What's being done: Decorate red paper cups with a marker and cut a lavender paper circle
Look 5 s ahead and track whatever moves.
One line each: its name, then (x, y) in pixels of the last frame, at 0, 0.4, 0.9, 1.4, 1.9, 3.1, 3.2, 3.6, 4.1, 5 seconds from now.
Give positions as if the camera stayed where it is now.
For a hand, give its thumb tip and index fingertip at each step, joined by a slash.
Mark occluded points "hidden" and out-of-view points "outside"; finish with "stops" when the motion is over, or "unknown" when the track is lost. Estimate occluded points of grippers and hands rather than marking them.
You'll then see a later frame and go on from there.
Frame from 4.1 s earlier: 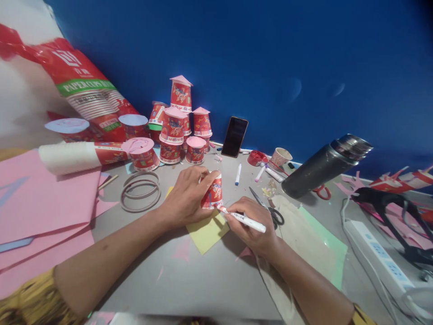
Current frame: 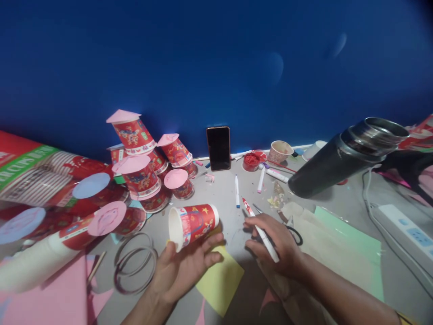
red patterned paper cup: (194, 225) (199, 233) (217, 249) (215, 244) (213, 235) (210, 237) (213, 239) (214, 239) (215, 236) (213, 241)
white marker with red tip: (261, 233) (253, 220) (240, 235) (262, 213) (268, 182) (274, 197) stops
white marker with blue end: (237, 191) (237, 191) (237, 191) (237, 191) (237, 191) (252, 228) (256, 227) (259, 214) (249, 213) (243, 220)
left hand: (171, 241)/(206, 226) (200, 268)/(212, 227) (213, 295)/(206, 210) (207, 265)/(204, 220) (211, 249)/(199, 214) (201, 262)/(202, 216) (204, 265)/(203, 217) (206, 267)/(204, 218) (212, 265)/(203, 218) (207, 263)/(208, 217)
right hand: (249, 241)/(244, 224) (237, 255)/(239, 208) (226, 285)/(225, 221) (251, 240)/(247, 208) (273, 187)/(263, 172) (238, 232)/(235, 232) (241, 229)/(239, 232) (250, 212)/(249, 215) (239, 226)/(236, 207) (228, 251)/(228, 211)

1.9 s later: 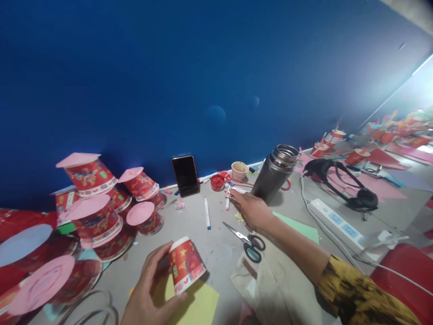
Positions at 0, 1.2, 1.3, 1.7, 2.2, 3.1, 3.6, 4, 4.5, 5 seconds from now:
red patterned paper cup: (186, 265) (183, 268) (185, 269) (187, 269) (188, 265) (185, 271) stops
white marker with blue end: (207, 213) (215, 247) (219, 246) (223, 232) (215, 234) (208, 242) (214, 260) stops
left hand: (184, 280)/(170, 246) (174, 300)/(173, 247) (177, 301)/(174, 248) (180, 304)/(175, 249) (186, 298)/(174, 249) (180, 298)/(179, 246) (178, 297)/(180, 249) stops
right hand: (239, 203)/(230, 191) (205, 251)/(204, 253) (208, 248)/(208, 252) (215, 230)/(218, 234) (207, 247)/(205, 229) (199, 275)/(197, 235) (204, 264)/(200, 267) (204, 262)/(199, 262) stops

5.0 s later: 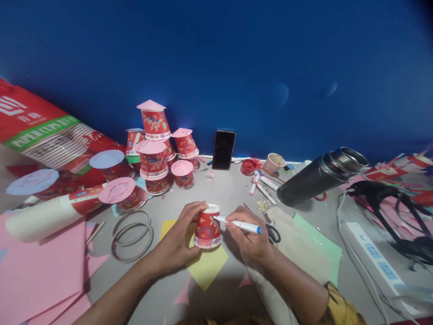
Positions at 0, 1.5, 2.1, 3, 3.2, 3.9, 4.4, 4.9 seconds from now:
right hand: (228, 223)/(225, 224) (229, 225)/(225, 229) (229, 224)/(225, 227) (230, 223)/(225, 224) (231, 219)/(227, 223) stops

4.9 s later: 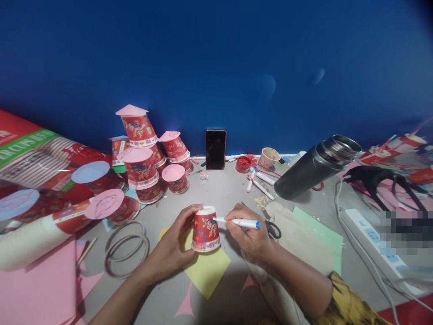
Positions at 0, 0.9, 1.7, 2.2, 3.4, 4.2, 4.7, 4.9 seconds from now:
white marker with blue end: (238, 222) (237, 224) (233, 234) (237, 231) (232, 235) (236, 229) (236, 227) (237, 225)
right hand: (227, 220)/(225, 225) (227, 222)/(225, 228) (220, 233)/(217, 237) (224, 230)/(221, 235) (219, 234)/(216, 237) (225, 227)/(220, 232) (226, 223)/(222, 231) (227, 222)/(224, 228)

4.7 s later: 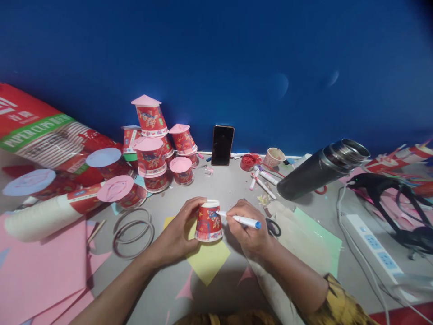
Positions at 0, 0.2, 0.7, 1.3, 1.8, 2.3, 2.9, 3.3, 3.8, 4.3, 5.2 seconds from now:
red patterned paper cup: (209, 221) (209, 221) (209, 221) (209, 222) (209, 222) (209, 222) (209, 220) (206, 213) (226, 214) (226, 256) (210, 228)
white marker with blue end: (239, 219) (241, 218) (240, 218) (239, 218) (239, 218) (240, 219) (249, 211) (235, 220) (250, 197) (235, 216) (242, 246)
left hand: (200, 237)/(208, 203) (200, 236)/(208, 203) (202, 237)/(209, 203) (200, 237)/(210, 203) (200, 237)/(209, 203) (200, 237)/(209, 203) (201, 237)/(206, 201) (205, 233)/(195, 198) (200, 231)/(202, 203) (211, 265)/(237, 229) (201, 244)/(210, 209)
right hand: (230, 215)/(226, 222) (231, 214)/(228, 220) (230, 214)/(227, 221) (228, 215)/(225, 219) (229, 216)/(225, 220) (229, 216)/(226, 221) (239, 209)/(233, 208) (219, 231)/(222, 217) (240, 200)/(241, 194) (226, 230)/(225, 217) (229, 243)/(224, 246)

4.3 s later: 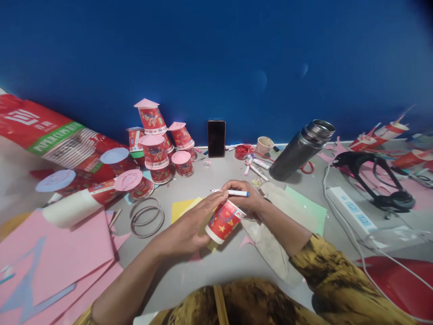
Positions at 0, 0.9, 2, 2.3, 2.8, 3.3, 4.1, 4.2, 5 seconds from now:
red patterned paper cup: (224, 221) (211, 205) stops
white marker with blue end: (230, 192) (236, 211) (232, 215) (233, 214) (233, 212) (234, 211) (234, 209) stops
left hand: (213, 230)/(230, 197) (204, 219)/(209, 190) stops
right hand: (223, 202)/(222, 195) (226, 210)/(222, 212) (221, 214)/(220, 220) (221, 213)/(220, 220) (221, 211)/(220, 216) (223, 209)/(222, 214) (223, 208)/(222, 213) stops

